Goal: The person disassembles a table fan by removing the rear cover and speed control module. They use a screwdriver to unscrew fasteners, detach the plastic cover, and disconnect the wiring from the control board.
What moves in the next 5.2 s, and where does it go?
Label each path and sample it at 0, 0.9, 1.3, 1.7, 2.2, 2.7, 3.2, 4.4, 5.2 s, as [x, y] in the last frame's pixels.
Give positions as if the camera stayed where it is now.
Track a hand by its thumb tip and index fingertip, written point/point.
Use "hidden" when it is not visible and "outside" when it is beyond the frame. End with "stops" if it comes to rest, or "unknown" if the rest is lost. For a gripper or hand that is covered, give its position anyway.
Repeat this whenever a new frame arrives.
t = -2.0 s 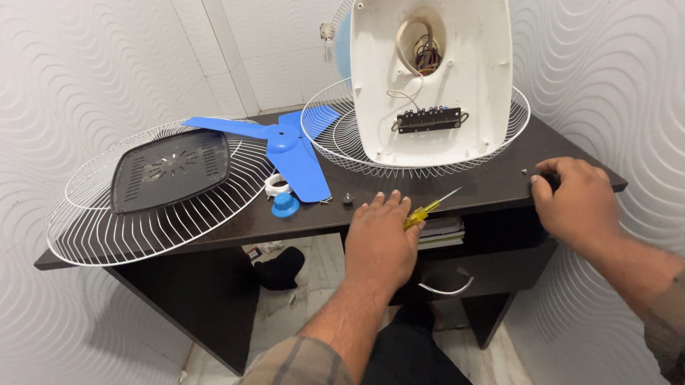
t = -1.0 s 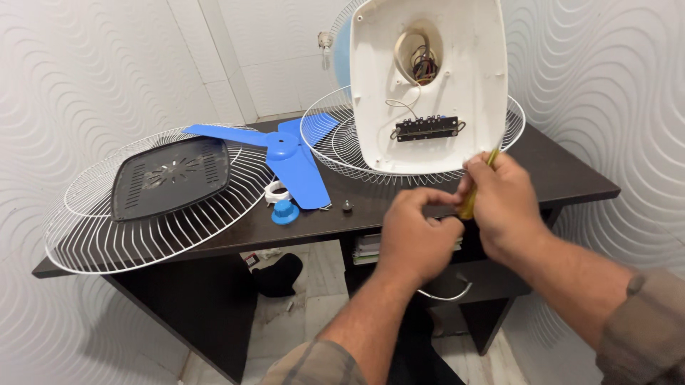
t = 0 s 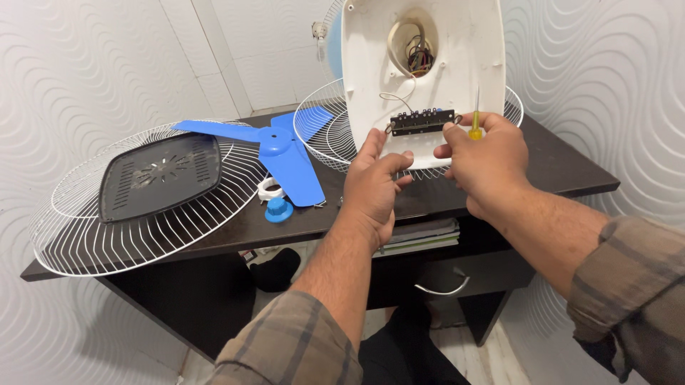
yellow-handled screwdriver: [475, 123] [465, 136] [459, 152] [470, 153] [458, 164] [460, 172] [457, 181] [521, 146] [521, 154]
black switch module with blue buttons: [423, 122] [419, 141] [420, 166] [424, 180] [413, 189] [443, 209] [470, 222] [533, 173] [488, 178]
white cable with colored wires and capacitor: [412, 51] [412, 51] [412, 51] [412, 51] [412, 51] [412, 51] [404, 101] [389, 112] [397, 117]
left hand: [407, 159]/[382, 131] [394, 158]/[387, 147] [403, 173]/[400, 166] [397, 176]/[416, 195] [393, 178]/[399, 190] [408, 182]/[402, 199] [405, 158]/[383, 152] [409, 154]/[414, 154] [417, 173]/[369, 156]
right hand: [447, 127]/[457, 121] [439, 143]/[450, 139] [440, 163]/[449, 164] [445, 154]/[453, 168] [433, 176]/[433, 171] [437, 210]/[437, 191] [468, 227]/[426, 197] [551, 163]/[502, 139] [488, 157]/[513, 166]

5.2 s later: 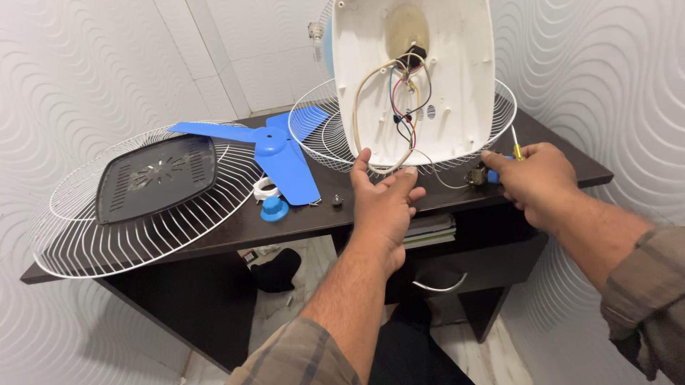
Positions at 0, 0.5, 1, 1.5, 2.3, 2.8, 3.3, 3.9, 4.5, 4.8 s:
yellow-handled screwdriver: [518, 151] [530, 154] [523, 163] [559, 152] [563, 152] [556, 147] [467, 134] [464, 138] [458, 177] [474, 162]
black switch module with blue buttons: [485, 175] [488, 175] [491, 169] [515, 155] [518, 151] [521, 153] hidden hidden [514, 150] [514, 150]
white cable with colored wires and capacitor: [392, 115] [385, 115] [399, 111] [400, 111] [418, 127] [421, 129] [422, 137] [417, 149] [419, 183] [415, 186]
left hand: [414, 171]/[366, 155] [396, 175]/[364, 156] [387, 162]/[366, 155] [403, 165]/[398, 156] [432, 183]/[429, 178] [444, 192]/[440, 184] [458, 202]/[454, 198] [428, 171]/[407, 154] [407, 154]/[396, 153] [402, 166]/[401, 161]
right hand: [485, 155]/[510, 163] [506, 154]/[526, 166] [471, 179]/[513, 176] [517, 161]/[533, 162] [521, 162]/[548, 158] [514, 171]/[550, 158] [437, 151]/[465, 122] [453, 152]/[461, 146] [450, 187]/[450, 170] [438, 175]/[442, 170]

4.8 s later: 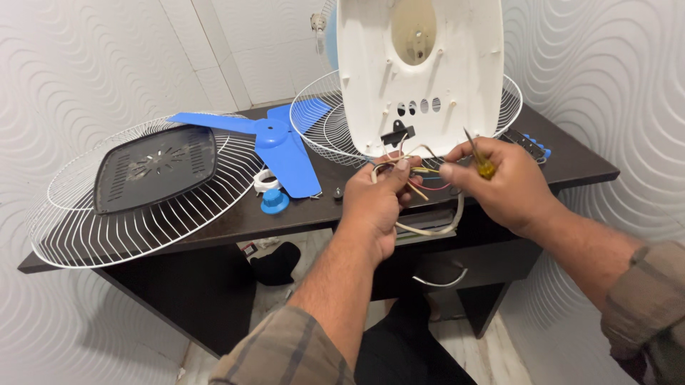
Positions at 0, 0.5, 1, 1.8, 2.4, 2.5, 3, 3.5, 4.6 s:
yellow-handled screwdriver: [479, 158] [443, 167] [456, 178] [463, 150] [460, 140] [462, 139] [458, 143] [478, 127] [479, 141]
white cable with colored wires and capacitor: [423, 182] [413, 195] [418, 197] [424, 188] stops
left hand: [405, 162]/[405, 157] [399, 168]/[404, 177] [401, 171]/[409, 180] [411, 159]/[411, 166] [410, 162]/[414, 166] [409, 160]/[414, 166] [408, 156]/[414, 159] [412, 162]/[418, 165] [369, 162]/[394, 165]
right hand: [442, 172]/[447, 166] [426, 183]/[420, 180] [429, 191]/[428, 193] [429, 168]/[428, 170] [438, 151]/[433, 167] [437, 149]/[432, 164] [425, 165]/[416, 161] [445, 144]/[446, 145] [451, 146]/[452, 159]

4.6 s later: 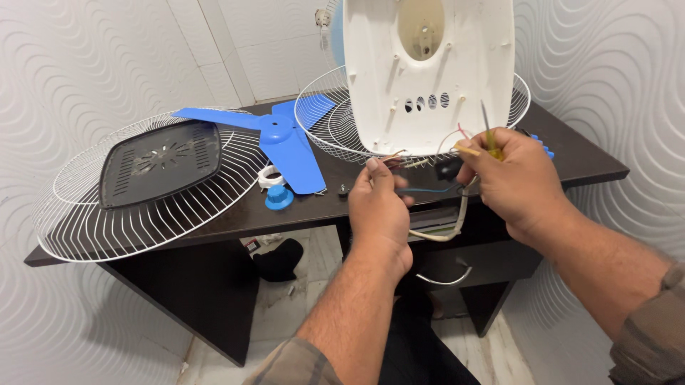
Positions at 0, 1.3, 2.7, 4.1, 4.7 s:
yellow-handled screwdriver: [490, 139] [495, 134] [458, 165] [463, 165] [457, 167]
white cable with colored wires and capacitor: [437, 188] [437, 192] [432, 202] stops
left hand: [375, 160]/[401, 163] [397, 163]/[397, 155] [410, 181]/[412, 176] [411, 180]/[418, 180] [412, 177]/[417, 179]
right hand: [461, 144]/[461, 157] [479, 160]/[473, 142] [432, 174]/[429, 184] [440, 174]/[438, 182] [432, 182]/[426, 176]

